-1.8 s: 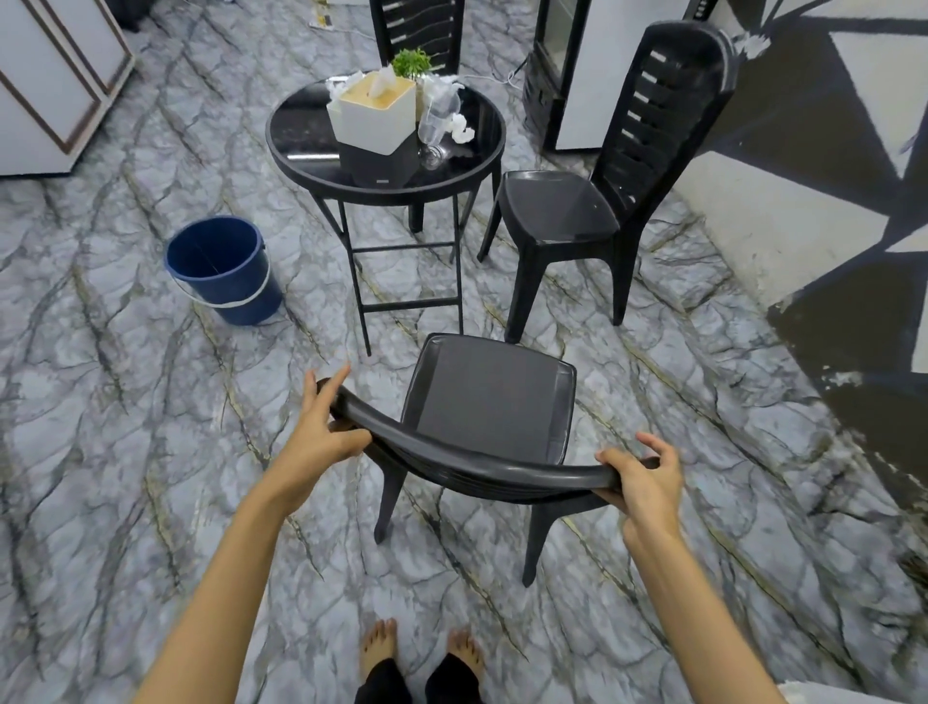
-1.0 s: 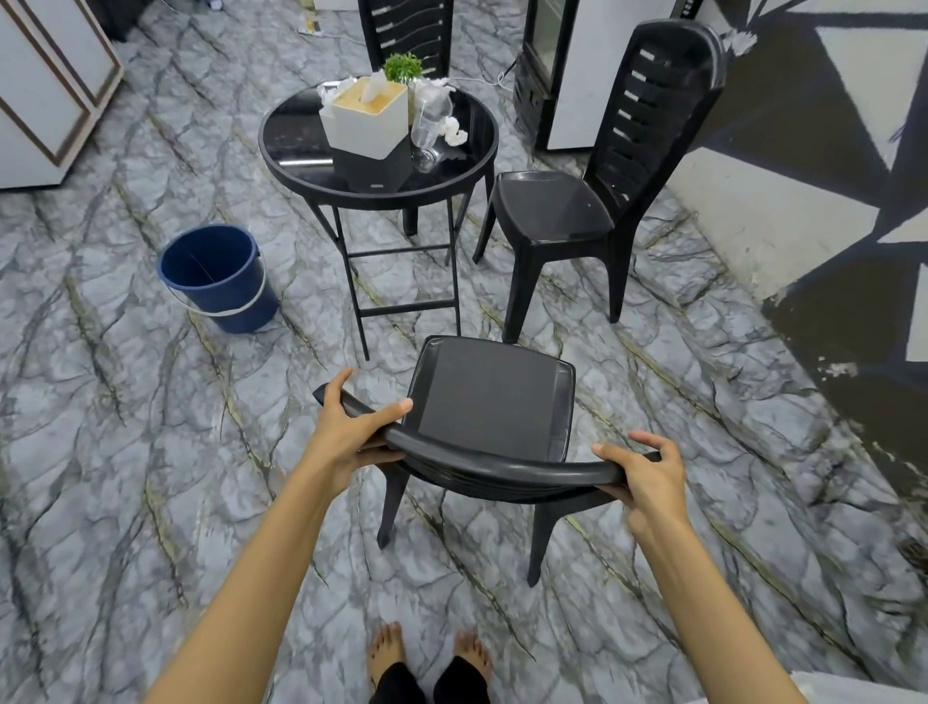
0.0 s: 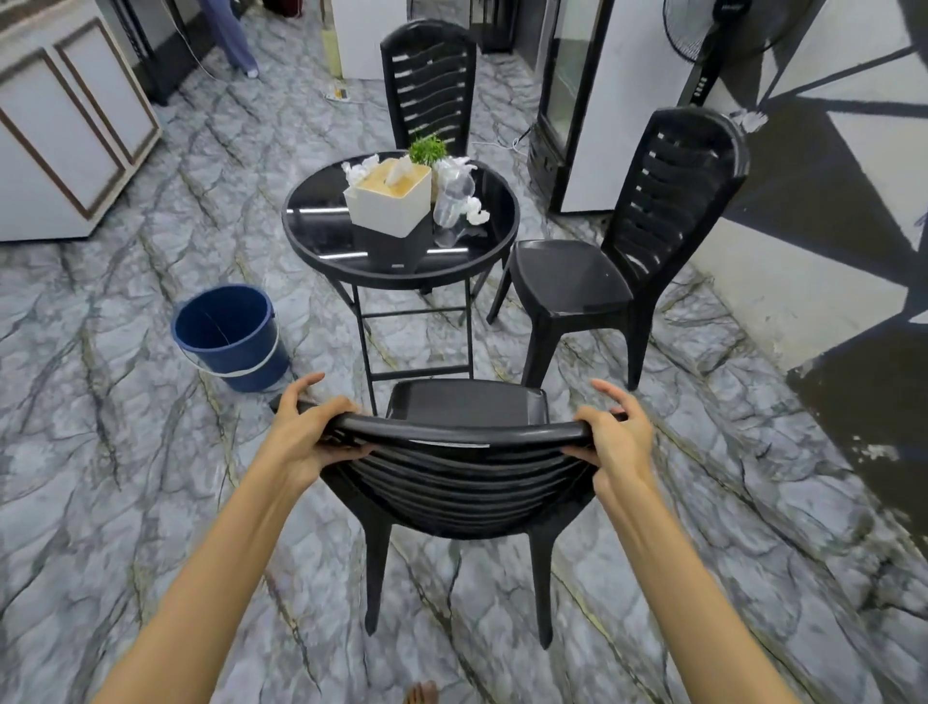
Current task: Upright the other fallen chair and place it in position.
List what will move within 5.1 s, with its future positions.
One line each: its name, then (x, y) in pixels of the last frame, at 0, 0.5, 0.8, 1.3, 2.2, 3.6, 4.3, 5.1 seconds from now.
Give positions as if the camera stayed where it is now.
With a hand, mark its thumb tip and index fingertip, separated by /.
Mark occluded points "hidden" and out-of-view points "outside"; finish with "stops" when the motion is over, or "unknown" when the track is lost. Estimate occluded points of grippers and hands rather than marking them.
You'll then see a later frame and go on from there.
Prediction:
black plastic chair: (461, 467) (401, 376) (409, 374) (421, 397) (409, 422) outside stops
left hand: (359, 402)/(337, 371) (309, 331)/(284, 303) (317, 336)/(290, 316) (319, 369)/(288, 346) (308, 393)/(275, 393) (22, 251)/(25, 264) (94, 154)/(103, 161) (218, 82)/(228, 88)
right hand: (575, 411)/(587, 381) (498, 326)/(505, 303) (498, 323)/(503, 303) (503, 351)/(514, 330) (510, 372)/(530, 377) (69, 255)/(87, 264) (114, 154)/(138, 176) (232, 93)/(243, 113)

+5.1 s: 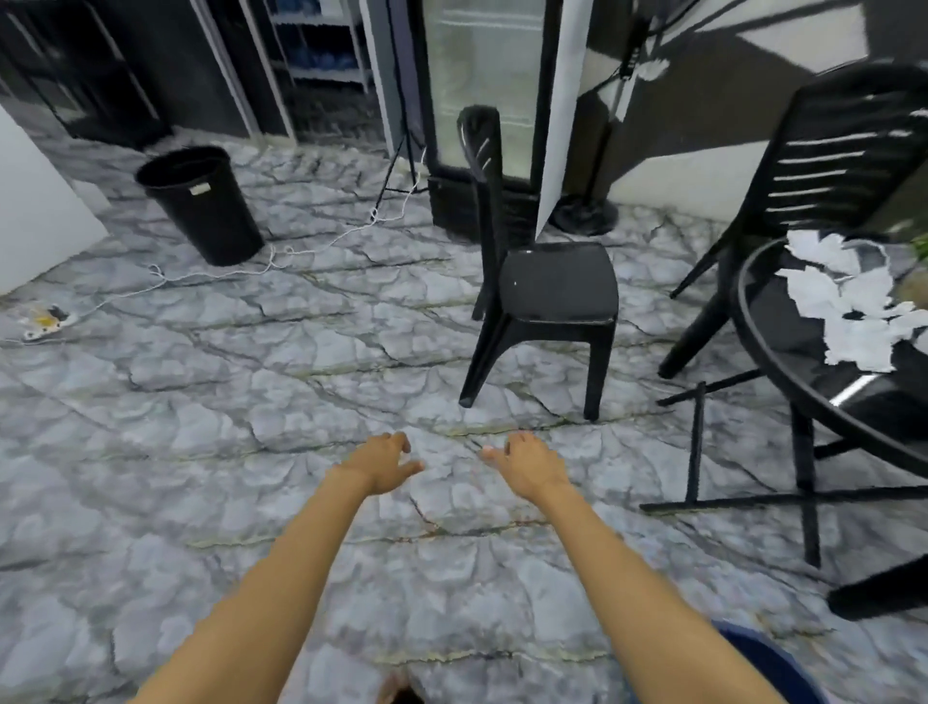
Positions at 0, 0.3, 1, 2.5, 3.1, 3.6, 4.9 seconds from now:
black plastic chair: (529, 269) (529, 269) (521, 245) (530, 264) (528, 264) (533, 276) (575, 355)
left hand: (424, 459)/(404, 450) (410, 329)/(402, 325) (436, 141)/(436, 145) (492, 124)/(510, 123) (492, 124)/(505, 114) (503, 122)/(521, 117) (555, 184)/(577, 178)
right hand: (486, 446)/(509, 454) (450, 330)/(473, 349) (457, 166)/(466, 189) (491, 159)/(501, 176) (486, 166)/(491, 162) (493, 169)/(494, 161) (534, 233)/(529, 240)

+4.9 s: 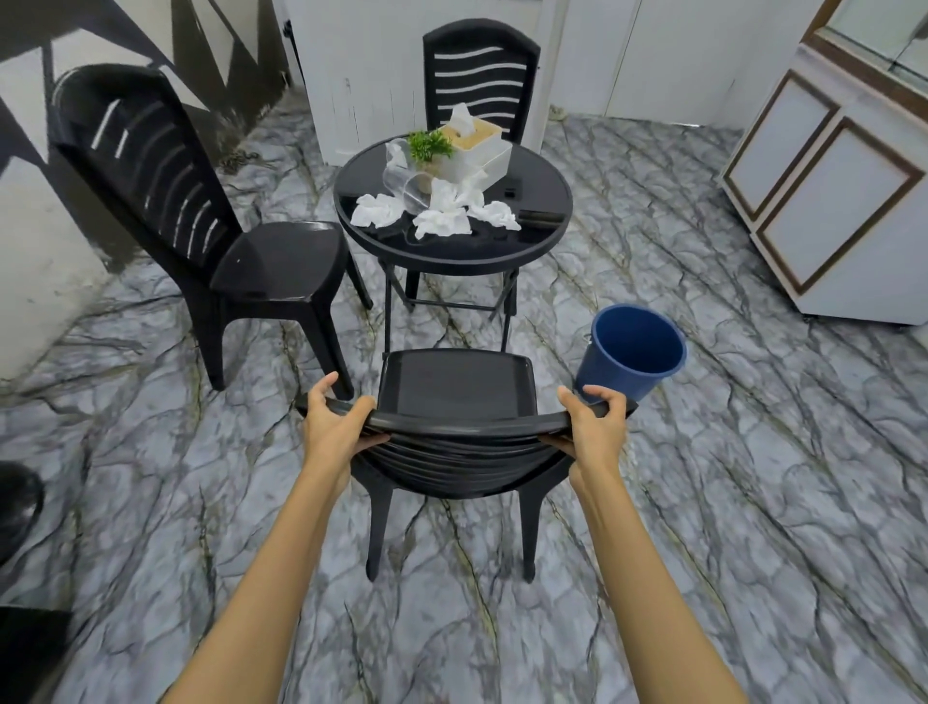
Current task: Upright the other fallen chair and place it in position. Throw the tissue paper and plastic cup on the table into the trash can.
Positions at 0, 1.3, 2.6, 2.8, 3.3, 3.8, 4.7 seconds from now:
black plastic chair: (458, 435) (459, 423) (457, 415) stops
crumpled white tissue: (442, 222) (442, 222) (442, 222) (442, 222) (442, 222) (444, 222) (628, 237)
crumpled white tissue: (494, 215) (494, 215) (494, 215) (494, 215) (494, 215) (488, 222) (652, 232)
left hand: (370, 399)/(341, 372) (404, 379)/(364, 369) (633, 251)/(611, 256) (587, 218)/(563, 222) (506, 202)/(486, 204) (467, 228)/(438, 213) (632, 235)/(624, 241)
right hand: (556, 389)/(580, 389) (601, 381)/(622, 383) (677, 243)/(674, 250) (632, 212)/(630, 219) (534, 194)/(527, 181) (502, 222)/(491, 208) (664, 236)/(660, 238)

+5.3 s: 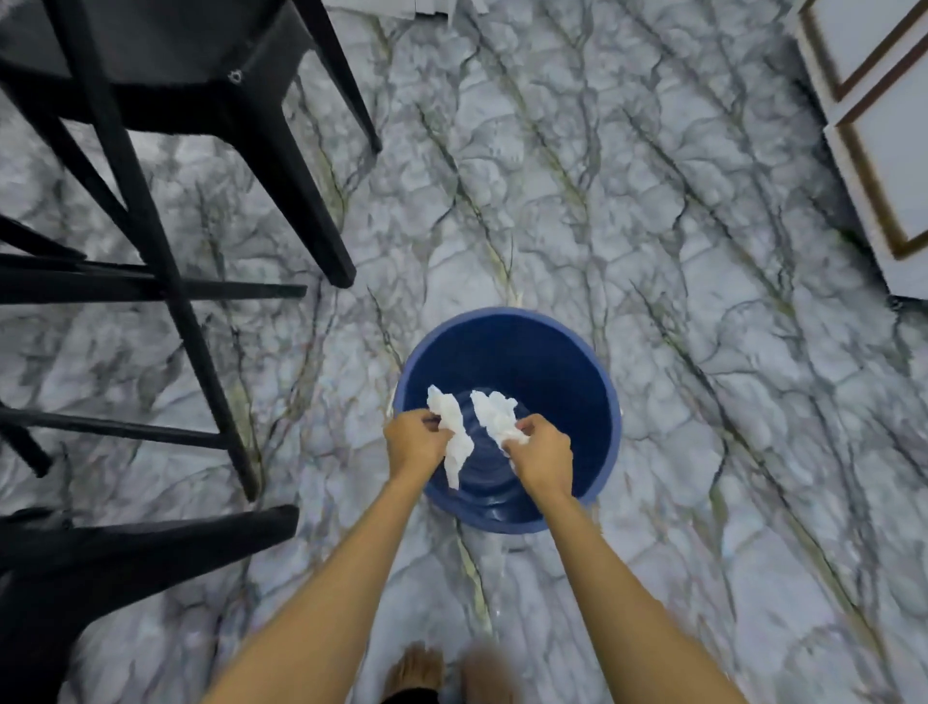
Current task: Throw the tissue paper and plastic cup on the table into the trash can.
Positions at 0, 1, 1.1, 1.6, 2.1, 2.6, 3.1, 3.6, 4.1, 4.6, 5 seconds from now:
crumpled white tissue: (497, 417) hidden hidden hidden hidden hidden (509, 469) stops
small crumpled white tissue: outside outside outside outside outside outside (421, 328) (455, 426) (455, 426) hidden hidden
small crumpled white tissue: outside outside outside outside outside outside (521, 340) (523, 404) stops

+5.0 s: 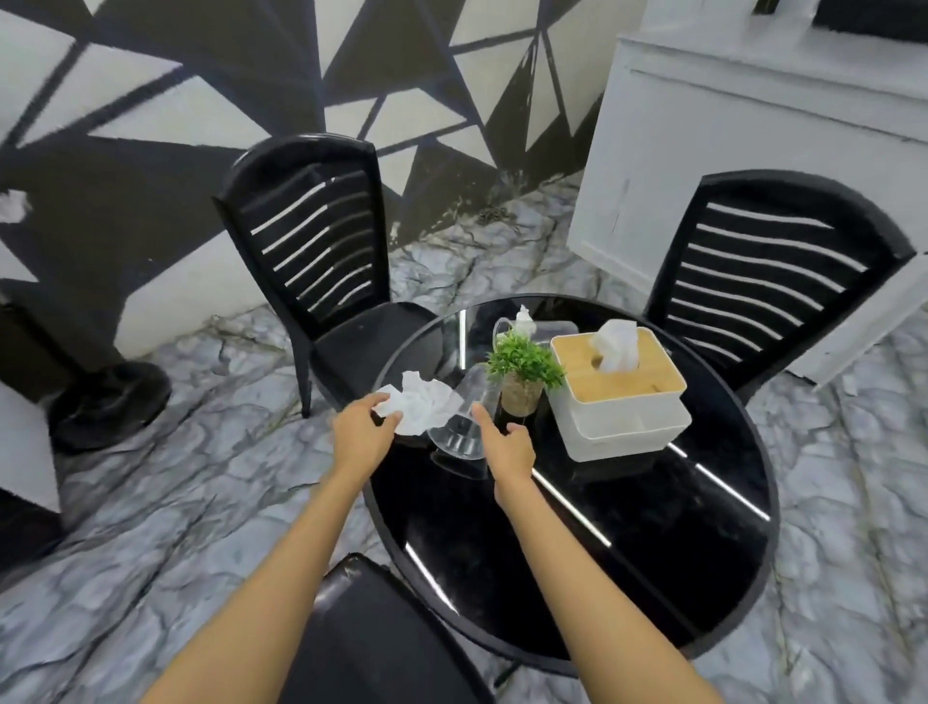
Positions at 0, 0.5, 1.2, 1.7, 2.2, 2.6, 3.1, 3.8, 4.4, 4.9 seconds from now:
crumpled white tissue: (418, 402) (428, 405) (649, 618) outside outside outside hidden hidden hidden hidden
clear plastic cup: (467, 414) (466, 413) (749, 666) outside outside outside hidden hidden hidden hidden
small crumpled white tissue: (522, 324) (522, 324) (522, 324) (522, 324) (522, 324) (522, 324) (522, 324) (522, 324) (516, 323) (539, 275)
clear plastic cup: (539, 335) (539, 335) (539, 335) (539, 335) (539, 335) (539, 335) (539, 335) (539, 335) (541, 342) (606, 268)
left hand: (400, 412)/(389, 397) (430, 424)/(422, 398) (637, 606)/(627, 586) outside outside outside (675, 458)/(639, 437) (531, 293)/(513, 293) (518, 321)/(517, 315) (537, 262)/(527, 256)
right hand: (473, 401)/(507, 423) (460, 397)/(495, 416) (733, 652)/(732, 643) outside outside outside (770, 492)/(757, 473) (558, 318)/(553, 304) (562, 343)/(543, 325) (633, 293)/(624, 263)

